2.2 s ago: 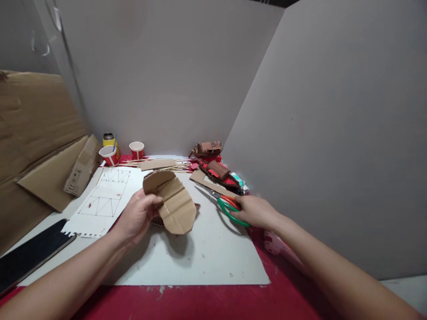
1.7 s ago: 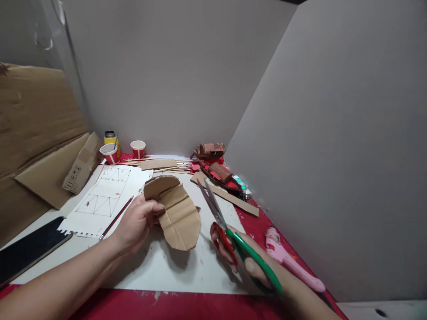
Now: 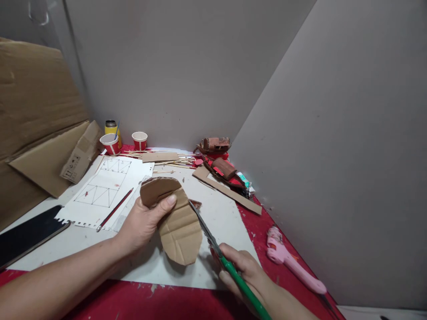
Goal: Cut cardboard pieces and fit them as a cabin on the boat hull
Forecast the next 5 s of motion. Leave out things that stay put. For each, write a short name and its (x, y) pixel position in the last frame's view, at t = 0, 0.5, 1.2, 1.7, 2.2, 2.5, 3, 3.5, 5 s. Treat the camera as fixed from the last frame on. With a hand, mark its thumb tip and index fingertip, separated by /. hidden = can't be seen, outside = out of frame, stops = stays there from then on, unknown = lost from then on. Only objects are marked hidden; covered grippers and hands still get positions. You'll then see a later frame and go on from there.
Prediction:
scissors with red and green handles: (218, 253) (220, 259) (220, 262) (219, 263) (220, 266) (220, 267) (219, 266) (219, 264) (284, 234)
creased oval cardboard piece: (176, 218) (182, 230) (186, 240) (185, 242) (188, 250) (189, 252) (188, 256) (187, 263) (209, 290)
left hand: (177, 195)/(179, 189) (185, 204)/(187, 200) (189, 207)/(192, 205) (189, 208)/(191, 206) (191, 212)/(193, 210) (190, 206)/(190, 212) (193, 212)/(195, 212) (198, 224)/(199, 220) (246, 288)/(255, 251)
right hand: (213, 270)/(223, 273) (213, 272)/(219, 274) (209, 276)/(216, 274) (208, 276)/(214, 276) (210, 278)/(213, 276) (208, 279)/(215, 276) (210, 281)/(219, 280) (211, 280)/(219, 276) (243, 258)/(251, 241)

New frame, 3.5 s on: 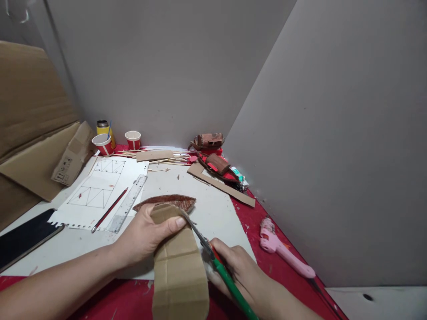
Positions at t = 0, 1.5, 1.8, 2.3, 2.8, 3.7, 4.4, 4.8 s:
scissors with red and green handles: (212, 257) (269, 224) (271, 214) (269, 216) (230, 223) (230, 232) (226, 230) (229, 228)
creased oval cardboard piece: (178, 258) (199, 282) (202, 228) (203, 183) (184, 179) (190, 186) (192, 197) (193, 195)
left hand: (188, 219)/(190, 215) (234, 277)/(243, 242) (205, 188)/(207, 186) (210, 175)/(199, 163) (188, 171)/(176, 152) (198, 176)/(182, 152) (201, 181)/(188, 163) (200, 177)/(187, 158)
right hand: (205, 273)/(213, 269) (231, 249)/(240, 232) (238, 214)/(252, 211) (234, 216)/(244, 216) (231, 245)/(220, 235) (224, 245)/(228, 247) (213, 240)/(228, 243) (216, 240)/(233, 243)

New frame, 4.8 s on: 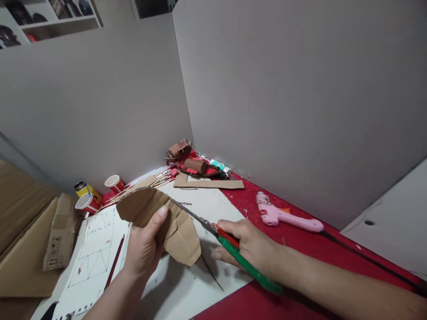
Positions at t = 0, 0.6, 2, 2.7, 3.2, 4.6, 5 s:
scissors with red and green handles: (219, 235) (217, 234) (213, 237) (215, 237) (225, 237) (245, 260) (222, 298)
creased oval cardboard piece: (168, 222) (174, 229) (176, 235) (182, 241) (190, 257) (80, 256) (78, 287)
left hand: (162, 205)/(153, 190) (169, 206)/(157, 194) (168, 207)/(157, 193) (176, 210)/(168, 197) (180, 219)/(182, 215) (83, 239)/(83, 236) (78, 277)/(73, 255)
right hand: (208, 256)/(231, 248) (207, 252)/(228, 241) (209, 253)/(225, 243) (211, 252)/(227, 244) (215, 253)/(222, 248) (256, 278)/(264, 276) outside

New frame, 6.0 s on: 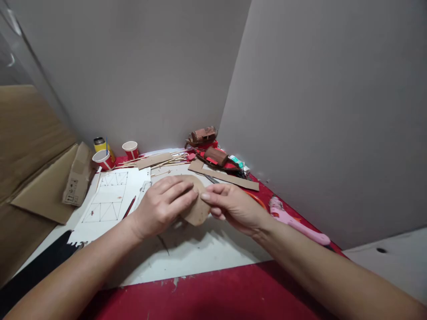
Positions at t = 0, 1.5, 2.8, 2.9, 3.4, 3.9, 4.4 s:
creased oval cardboard piece: (193, 200) (189, 198) (185, 208) (185, 208) (183, 209) (180, 209) (178, 209)
left hand: (185, 202)/(198, 191) (170, 190)/(175, 193) (167, 207)/(170, 209) (167, 208)/(170, 210) (166, 208)/(169, 210) (163, 208)/(165, 210) (164, 207)/(171, 208)
right hand: (200, 196)/(206, 203) (194, 213)/(200, 209) (193, 214)/(186, 199) (193, 214)/(186, 199) (193, 215)/(185, 199) (191, 214)/(181, 200) (190, 213)/(176, 197)

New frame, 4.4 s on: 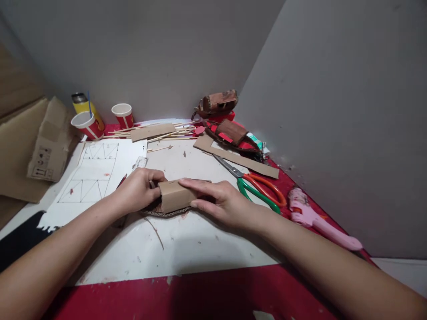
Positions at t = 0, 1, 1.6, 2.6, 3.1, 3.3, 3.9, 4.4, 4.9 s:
creased oval cardboard piece: (176, 196) (177, 198) (172, 202) (182, 206) (186, 206) (186, 205) (191, 212) stops
brown cardboard boat hull: (171, 211) (171, 211) (171, 211) (171, 211) (171, 211) (171, 211) (182, 220) (182, 215) (179, 216)
left hand: (158, 191)/(167, 192) (161, 196)/(173, 190) (166, 200)/(165, 203) (175, 218)/(158, 202) (186, 224)/(165, 218) (186, 226)/(176, 216) (178, 235)/(184, 230) (178, 236)/(182, 246) (177, 231)/(180, 245)
right hand: (193, 202)/(176, 182) (195, 208)/(179, 176) (214, 189)/(200, 167) (199, 193)/(188, 196) (201, 191)/(189, 194) (200, 192)/(190, 195) (200, 198)/(189, 201) (204, 203)/(183, 206) (200, 198)/(188, 203)

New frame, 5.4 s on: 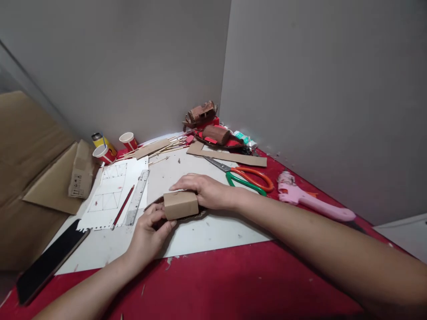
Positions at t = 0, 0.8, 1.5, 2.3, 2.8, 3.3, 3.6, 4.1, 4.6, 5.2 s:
creased oval cardboard piece: (181, 204) (179, 201) (175, 201) (176, 199) (175, 197) (177, 200) (178, 202) (180, 203) (180, 205) (185, 208)
brown cardboard boat hull: (182, 216) (181, 211) (180, 213) (176, 213) (174, 211) (180, 213) (182, 215) (185, 215) (194, 220) (198, 220)
left hand: (174, 220)/(177, 221) (171, 208)/(164, 232) (163, 204)/(158, 216) (165, 203)/(161, 210) (169, 204)/(164, 210) (173, 216)/(170, 207) (176, 217)/(176, 208) (177, 221)/(179, 208) (172, 222)/(170, 208) (170, 227)/(168, 200)
right hand: (185, 195)/(172, 196) (201, 189)/(181, 186) (184, 183)/(172, 178) (196, 195)/(187, 192) unknown

